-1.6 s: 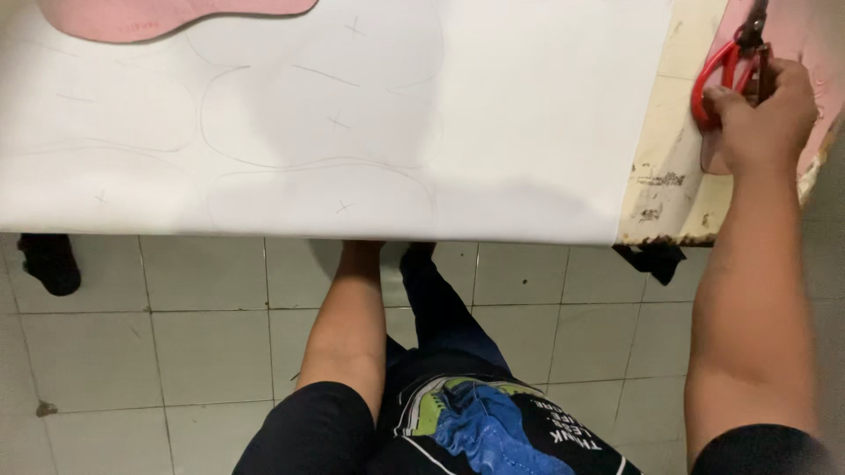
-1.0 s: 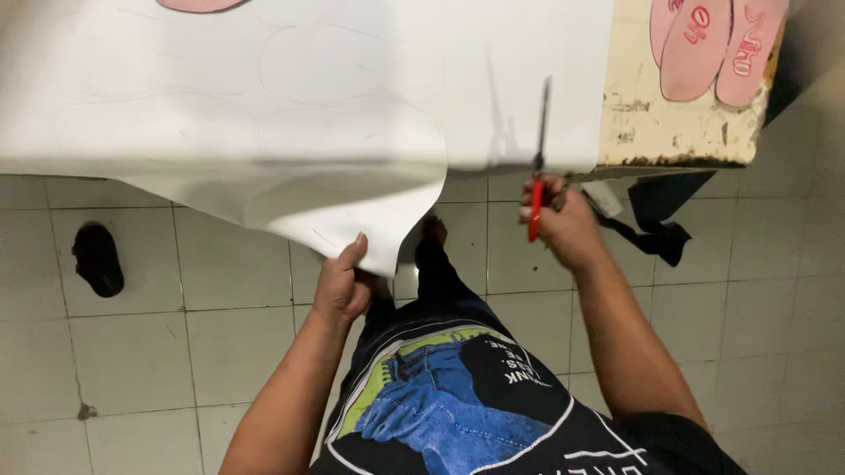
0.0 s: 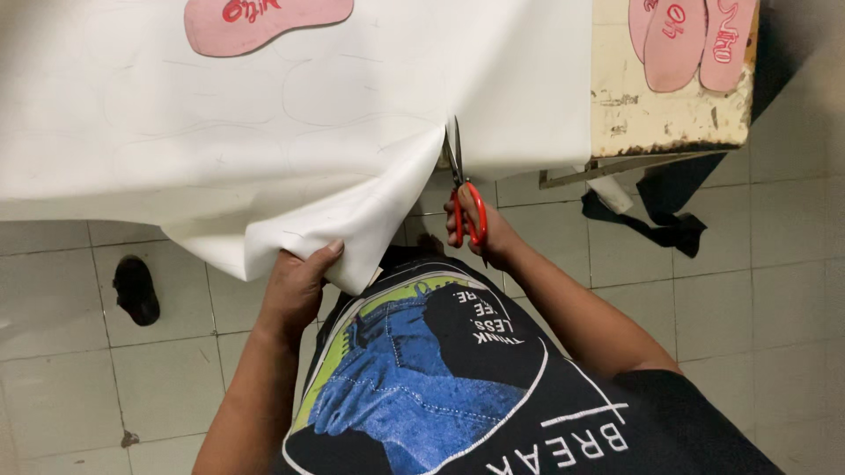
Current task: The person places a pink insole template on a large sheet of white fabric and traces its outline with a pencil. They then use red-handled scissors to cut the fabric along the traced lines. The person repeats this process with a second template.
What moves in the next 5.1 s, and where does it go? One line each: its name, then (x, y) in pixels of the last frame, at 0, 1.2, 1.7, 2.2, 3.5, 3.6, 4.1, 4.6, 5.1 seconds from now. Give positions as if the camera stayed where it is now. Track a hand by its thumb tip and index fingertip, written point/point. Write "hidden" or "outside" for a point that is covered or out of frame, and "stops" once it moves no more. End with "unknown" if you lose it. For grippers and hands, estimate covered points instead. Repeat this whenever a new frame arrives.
red-handled scissors: (461, 187) (453, 141) (459, 121) (455, 99) (500, 121) (548, 101) (648, 38) (653, 20) (642, 11)
large white fabric sheet: (297, 119) (293, 127) (285, 125) (283, 123) (273, 107) (273, 107) (273, 107) (406, 62) (416, 63)
dark pencil: hidden (465, 154) (477, 136) (473, 114) (512, 125) (563, 107) (667, 31) (678, 9) (667, 0)
left hand: (334, 244)/(338, 225) (326, 250)/(333, 233) (320, 257)/(327, 237) (305, 262)/(310, 237) (265, 293)/(232, 303) (211, 284)/(186, 286) (567, 71)/(556, 68) (572, 54)/(563, 54) (580, 43)/(580, 41)
right hand: (464, 188)/(446, 210) (454, 147)/(442, 170) (461, 119)/(450, 148) (457, 97)/(447, 129) (502, 123)/(490, 142) (549, 109)/(537, 126) (657, 47)/(658, 65) (676, 27)/(662, 37) (662, 18)/(662, 34)

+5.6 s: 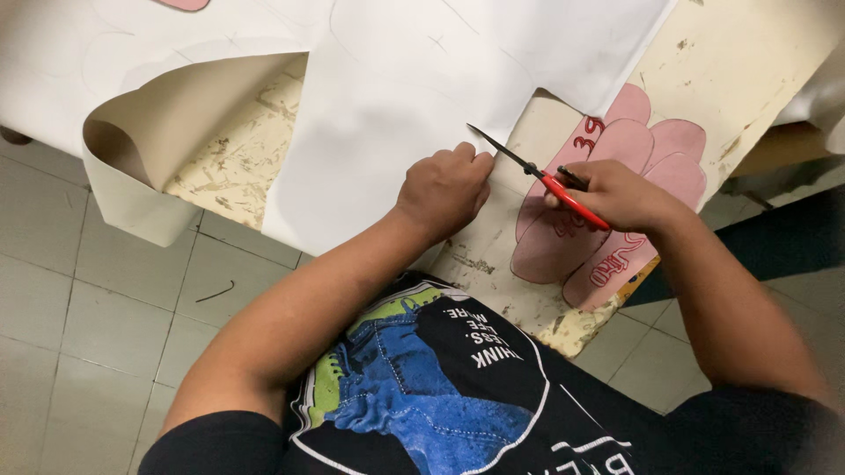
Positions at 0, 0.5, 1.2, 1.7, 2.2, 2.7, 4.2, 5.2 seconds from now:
red-handled scissors: (540, 175) (522, 152) (509, 142) (486, 121) (464, 111) (442, 102) (426, 79) outside
large white fabric sheet: (363, 53) (367, 50) (375, 44) (381, 31) (398, 24) (401, 17) outside outside
dark pencil: (573, 178) (559, 146) (536, 143) (506, 119) (489, 108) (470, 93) (444, 74) outside
left hand: (483, 178)/(477, 176) (483, 182)/(477, 179) (461, 187)/(456, 184) (469, 193)/(463, 186) (466, 207)/(462, 196) (462, 218)/(459, 209) (424, 239)/(419, 232) (426, 237)/(427, 227)
right hand: (543, 198)/(552, 207) (533, 168)/(534, 176) (522, 170)/(517, 160) (494, 141)/(499, 153) (473, 138)/(490, 138) (448, 121)/(470, 133) (433, 103)/(452, 108) (422, 1)/outside

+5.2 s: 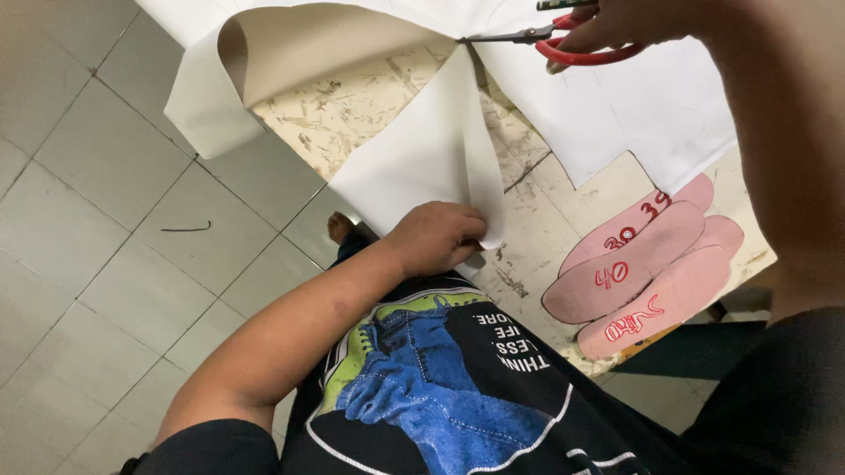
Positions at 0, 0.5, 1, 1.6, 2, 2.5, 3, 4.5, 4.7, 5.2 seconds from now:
red-handled scissors: (548, 37) (534, 161) (534, 170) (534, 170) (534, 170) (534, 170) (534, 170) (497, 169) (457, 143) (435, 135)
large white fabric sheet: (594, 99) (594, 99) (594, 99) (594, 99) (594, 99) (594, 99) (594, 99) (594, 99) (594, 99) outside
white fabric offcut: (420, 158) (419, 170) (470, 246) outside (428, 304) (545, 421) hidden hidden hidden hidden
dark pencil: (565, 4) hidden hidden hidden hidden outside hidden hidden hidden hidden
left hand: (473, 251)/(476, 243) (453, 248)/(456, 248) (474, 275)/(490, 271) (380, 469)/(395, 474) (362, 278)/(386, 268) (461, 295)/(444, 298) (667, 454)/(719, 417) (324, 219)/(334, 187) (294, 160)/(291, 143) outside
right hand: (555, 50)/(568, 44) (536, 192)/(555, 164) (423, 298)/(432, 281) (409, 308)/(458, 291) (485, 401)/(484, 396) outside outside (487, 192)/(510, 187) (448, 175)/(464, 171) (410, 143)/(436, 149)

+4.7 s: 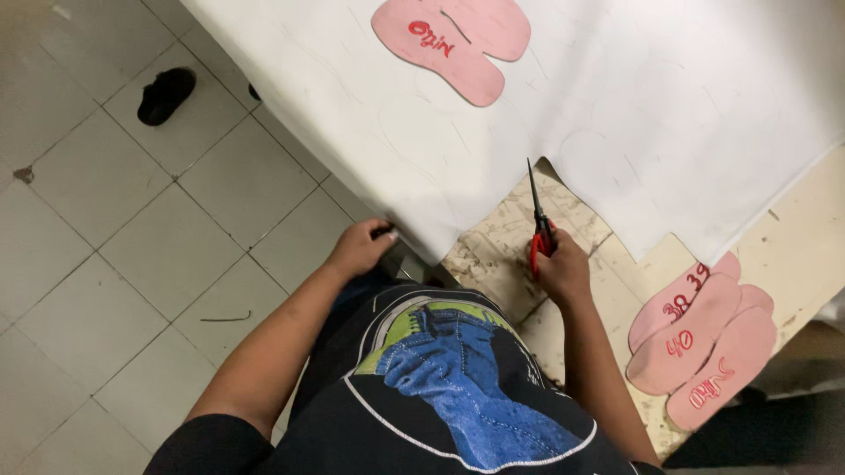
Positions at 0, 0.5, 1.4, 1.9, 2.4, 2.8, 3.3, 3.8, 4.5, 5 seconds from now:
red-handled scissors: (540, 222) (519, 211) (458, 218) (428, 256) (409, 280) (386, 284) (368, 282) (378, 258) (394, 21) (384, 13)
large white fabric sheet: (508, 119) (398, 52) (354, 50) (352, 85) (375, 108) (410, 78) (410, 88) (413, 61) stops
pink double insole template: (453, 33) (453, 33) (453, 33) (453, 33) (453, 33) (361, 127) (333, 124) (304, 29) outside outside
left hand: (395, 237)/(387, 225) (192, 22)/(232, 55) (170, 90)/(181, 91) (155, 127)/(164, 133) (198, 139)/(187, 164) (298, 122)/(300, 137) (279, 129)/(275, 142) (244, 61)/(248, 68) outside outside
right hand: (529, 247)/(539, 245) (496, 224)/(513, 229) (438, 233)/(460, 246) (411, 266)/(430, 282) (391, 285)/(411, 298) (374, 290)/(394, 304) (356, 287)/(374, 303) (379, 287)/(401, 288) (412, 87)/(433, 94) outside

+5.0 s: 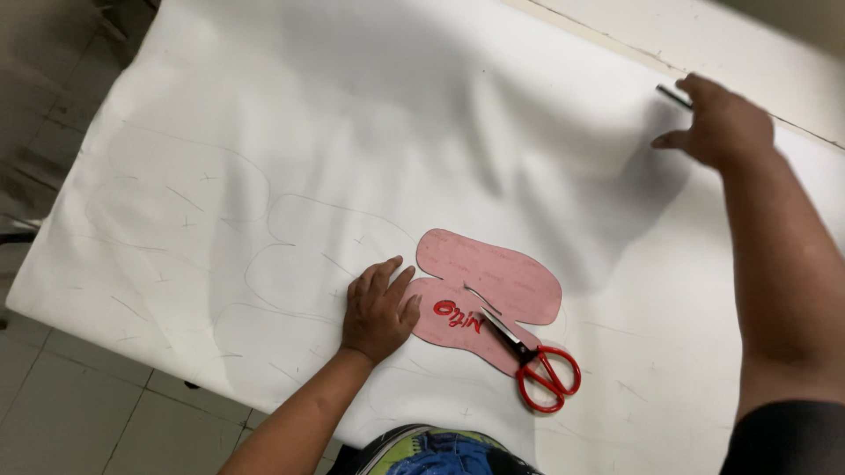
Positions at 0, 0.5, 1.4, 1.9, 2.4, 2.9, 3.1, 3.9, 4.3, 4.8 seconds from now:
red-handled scissors: (528, 358) (528, 358) (528, 358) (528, 358) (528, 358) (528, 358) (518, 357) (546, 197) stops
large white fabric sheet: (422, 218) (416, 223) (457, 282) (463, 268) (471, 237) (455, 257) stops
pink double insole template: (483, 297) (483, 297) (483, 297) (483, 297) (483, 297) (483, 297) (483, 297) (473, 285) (477, 272) (476, 267)
dark pencil: (675, 98) (624, 150) (686, 320) (732, 266) (718, 155) (551, 345) (536, 385) (563, 214) (533, 314) (557, 267)
left hand: (415, 298)/(409, 271) (410, 296)/(405, 272) (314, 225)/(328, 151) (299, 139)/(299, 114) unknown
right hand: (650, 148)/(680, 81) (632, 140)/(657, 152) (649, 350)/(689, 294) (724, 302)/(738, 281) (709, 172)/(734, 158) (550, 349)/(566, 332) (527, 398)/(542, 360) (554, 223)/(566, 210) (498, 336)/(539, 298) (543, 262)/(555, 249)

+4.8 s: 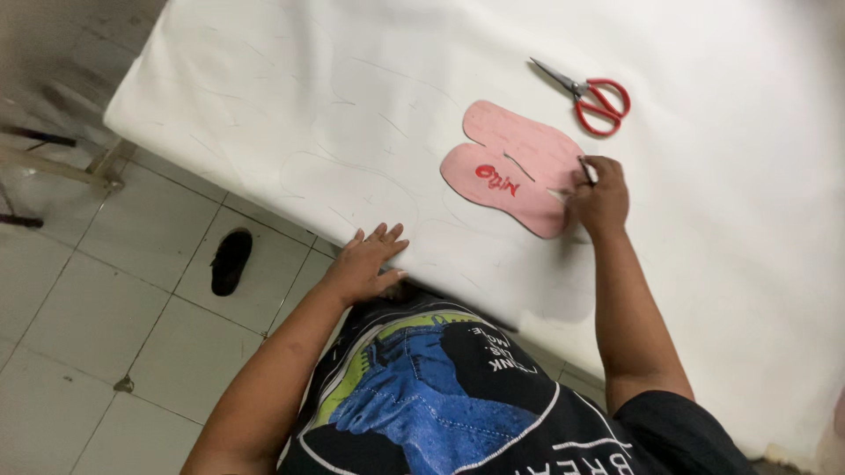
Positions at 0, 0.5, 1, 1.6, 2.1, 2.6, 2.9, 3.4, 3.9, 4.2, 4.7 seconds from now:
red-handled scissors: (582, 94) (606, 14) (633, 0) hidden hidden hidden hidden hidden hidden hidden hidden
pink double insole template: (515, 168) (516, 176) (516, 176) (533, 160) (320, 95) (33, 84) outside outside outside outside outside
dark pencil: (586, 173) (623, 49) (589, 176) (596, 224) (398, 165) (126, 59) (80, 51) (1, 27) outside (19, 11) (56, 22)
left hand: (403, 277)/(407, 242) (403, 286)/(407, 256) (400, 278)/(406, 251) (283, 275)/(288, 255) (155, 284)/(175, 275) outside outside outside outside outside outside
right hand: (575, 168)/(585, 157) (611, 50)/(620, 35) (554, 189)/(597, 181) (561, 203)/(571, 213) (373, 147)/(376, 147) (96, 75)/(107, 80) (59, 70)/(74, 70) outside/(2, 47) outside outside/(23, 27) (30, 29)/(62, 33)

